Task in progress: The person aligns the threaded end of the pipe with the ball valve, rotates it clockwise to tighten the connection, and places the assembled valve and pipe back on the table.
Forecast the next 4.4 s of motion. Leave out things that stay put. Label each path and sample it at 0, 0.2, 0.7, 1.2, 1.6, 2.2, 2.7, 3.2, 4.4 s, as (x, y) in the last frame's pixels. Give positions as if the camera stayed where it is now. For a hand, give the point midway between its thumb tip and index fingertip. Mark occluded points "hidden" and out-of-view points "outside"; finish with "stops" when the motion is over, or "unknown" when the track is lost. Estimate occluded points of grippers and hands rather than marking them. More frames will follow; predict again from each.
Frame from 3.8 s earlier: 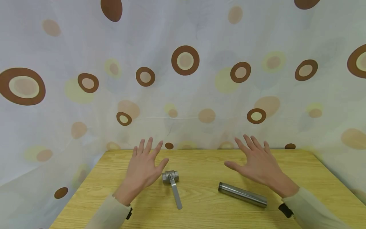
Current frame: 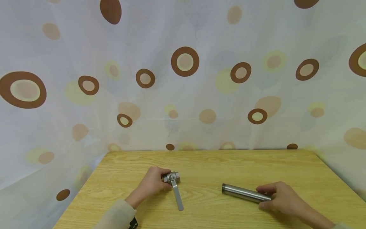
steel ball valve with lever handle: (173, 179) (172, 180) (174, 180) (173, 179) (176, 177) (179, 175) (183, 176) stops
threaded steel pipe: (246, 194) (247, 193) (247, 193) (248, 188) (244, 183) (232, 174) (225, 174) (222, 174) (221, 176)
left hand: (177, 178) (177, 177) (178, 178) (177, 175) (180, 172) (184, 171) (187, 172) stops
right hand: (258, 193) (257, 193) (255, 194) (256, 185) (255, 177) (246, 169) (239, 170) (235, 170) (234, 171)

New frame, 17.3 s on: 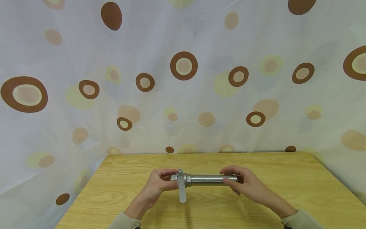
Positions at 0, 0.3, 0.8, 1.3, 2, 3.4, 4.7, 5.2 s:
steel ball valve with lever handle: (181, 181) (181, 181) (181, 181) (181, 181) (182, 181) (182, 181) (182, 182) (183, 192)
threaded steel pipe: (214, 180) (214, 180) (214, 181) (214, 181) (214, 180) (215, 181) (215, 182) (212, 191)
left hand: (185, 175) (185, 175) (185, 176) (185, 175) (185, 175) (186, 175) (187, 176) (186, 189)
right hand: (225, 175) (224, 177) (224, 178) (223, 176) (223, 176) (224, 177) (225, 177) (221, 188)

